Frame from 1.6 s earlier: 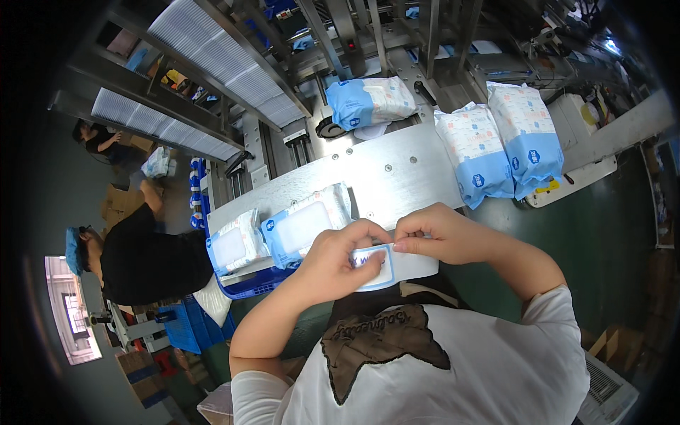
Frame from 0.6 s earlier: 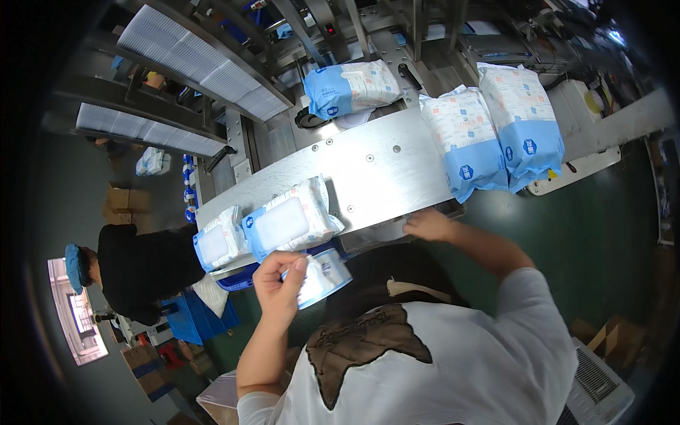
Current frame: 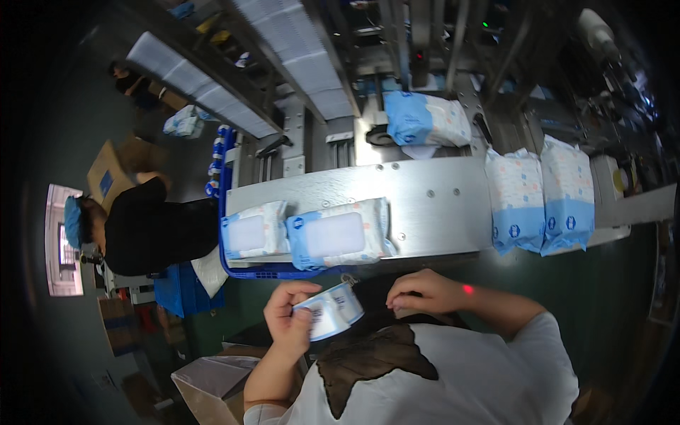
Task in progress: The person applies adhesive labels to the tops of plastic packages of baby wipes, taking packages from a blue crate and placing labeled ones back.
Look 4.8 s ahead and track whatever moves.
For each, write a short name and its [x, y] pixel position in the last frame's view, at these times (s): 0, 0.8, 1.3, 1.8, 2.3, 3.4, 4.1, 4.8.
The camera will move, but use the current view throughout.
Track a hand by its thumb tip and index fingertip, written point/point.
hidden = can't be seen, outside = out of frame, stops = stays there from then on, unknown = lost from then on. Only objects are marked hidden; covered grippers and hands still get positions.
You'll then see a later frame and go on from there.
roll of baby wipes labels: [328, 311] [311, 260] [288, 266] [293, 272] [279, 303] [295, 299] [304, 294] [305, 294]
blue and white wipes pack: [339, 234] [339, 234] [339, 234] [339, 234] hidden [334, 235] [330, 234] [324, 235]
baby wipes sticker label: [327, 312] [304, 266] [265, 240] [289, 241] [262, 274] [349, 230] stops
baby wipes sticker label: hidden hidden [287, 272] hidden hidden [298, 300] [304, 294] [305, 294]
left hand: [304, 310]/[311, 291] [316, 293]/[295, 235] [295, 292]/[294, 251] [286, 286]/[290, 269] [288, 301]/[268, 249] [310, 276]/[310, 230] [315, 273]/[312, 228] [315, 272]/[311, 228]
right hand: [396, 306]/[391, 301] [320, 262]/[319, 219] [290, 227]/[281, 193] [329, 246]/[326, 238] [266, 273]/[254, 246] [373, 226]/[381, 225] [370, 229]/[377, 230] [369, 229]/[377, 230]

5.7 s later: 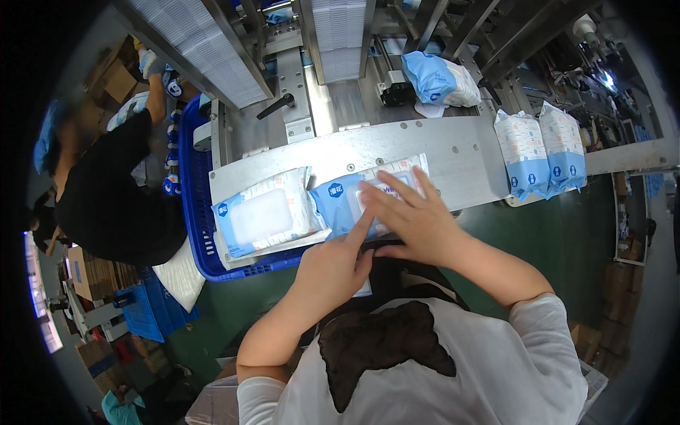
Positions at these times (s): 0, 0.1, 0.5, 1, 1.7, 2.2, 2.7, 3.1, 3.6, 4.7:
roll of baby wipes labels: [361, 287] [356, 282] [329, 272] [338, 262] [323, 265] [300, 272] [271, 304] [278, 304] [276, 291] [240, 278]
blue and white wipes pack: [370, 199] [371, 201] [403, 188] [421, 177] stops
baby wipes sticker label: [382, 194] [384, 198] [420, 182] [436, 171] stops
baby wipes sticker label: [362, 287] [357, 282] [324, 273] [335, 258] [337, 273] [320, 280] [370, 174] [266, 259] [282, 250] [283, 213]
left hand: [368, 255]/[370, 208] [358, 255]/[359, 212] [308, 234]/[315, 213] [352, 282]/[331, 206] [355, 294]/[330, 234] [341, 290]/[307, 237] [285, 312]/[278, 286] [289, 300]/[275, 255] [266, 259]/[272, 264] [245, 250]/[233, 206]
right hand: [381, 250]/[370, 193] [411, 231]/[411, 167] [430, 212]/[410, 159] [374, 248]/[354, 205] [360, 263]/[350, 243] [344, 274]/[334, 254] [400, 160]/[397, 159] [303, 308]/[279, 274] [311, 256]/[311, 236] [298, 205]/[306, 206]

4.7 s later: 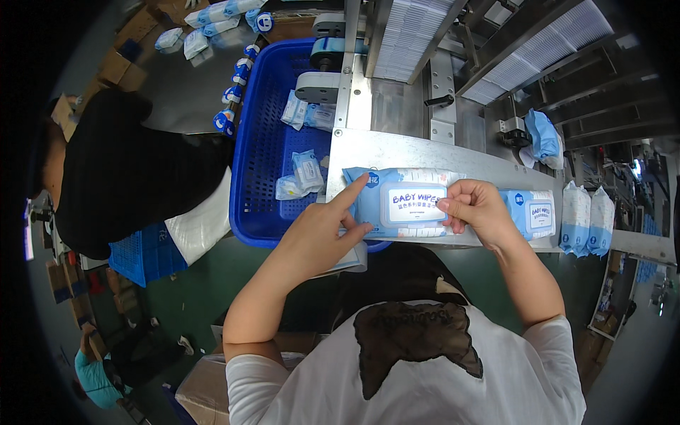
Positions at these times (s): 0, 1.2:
roll of baby wipes labels: [348, 258] [381, 254]
left hand: [366, 229]/[365, 177] [377, 248]/[397, 206]
right hand: [439, 203]/[443, 206] [436, 205]/[455, 196]

